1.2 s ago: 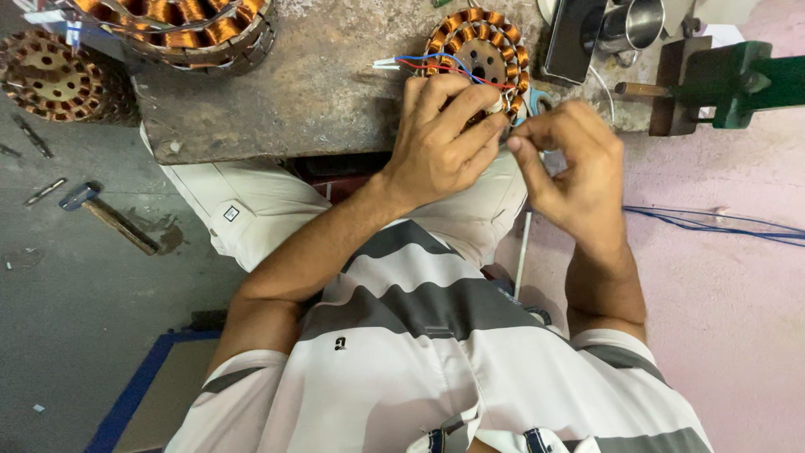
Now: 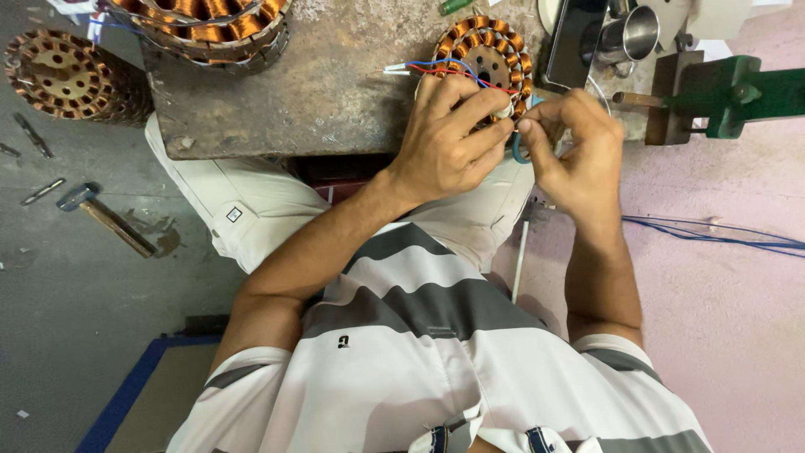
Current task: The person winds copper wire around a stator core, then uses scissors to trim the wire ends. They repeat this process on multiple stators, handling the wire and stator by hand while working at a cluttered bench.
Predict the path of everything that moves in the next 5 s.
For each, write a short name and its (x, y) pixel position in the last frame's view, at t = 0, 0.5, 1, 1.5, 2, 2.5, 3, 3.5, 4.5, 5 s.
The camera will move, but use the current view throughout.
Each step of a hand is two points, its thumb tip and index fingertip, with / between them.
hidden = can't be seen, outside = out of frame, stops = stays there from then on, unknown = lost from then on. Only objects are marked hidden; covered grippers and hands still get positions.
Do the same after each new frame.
blue-handled scissors: (532, 103) (532, 103) (532, 103) (532, 103) (532, 103) (532, 103) (532, 103) (538, 119) (509, 216) (549, 193)
left hand: (504, 143)/(506, 123) (506, 144)/(509, 125) (506, 141)/(510, 123) (509, 139)/(515, 124) (509, 140)/(514, 122) (509, 140)/(515, 124) (512, 138)/(519, 126) (515, 138)/(518, 129) (526, 131)/(528, 125) (523, 137)/(534, 119)
right hand: (523, 125)/(533, 127) (519, 134)/(528, 133) (522, 141)/(532, 143) (531, 129)/(540, 129) (522, 136)/(532, 137) (520, 144)/(529, 146) (549, 120)/(557, 114) (535, 153)/(554, 132) (563, 256)/(513, 264) (554, 232)/(547, 216)

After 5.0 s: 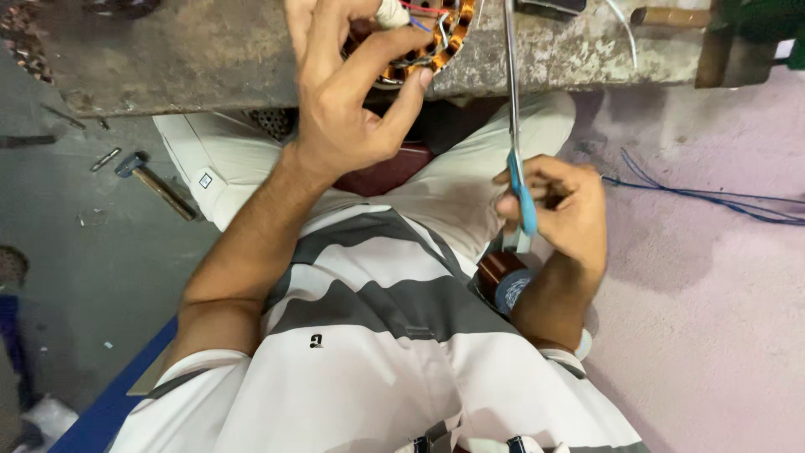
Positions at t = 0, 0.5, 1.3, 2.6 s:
blue-handled scissors: (516, 151) outside stops
left hand: (420, 73)/(417, 43) (425, 81)/(416, 51) (416, 76)/(411, 55) (387, 140)/(375, 110)
right hand: (505, 202)/(508, 181) (479, 56)/(475, 47) (446, 61)/(451, 53) (512, 382)/(532, 390)

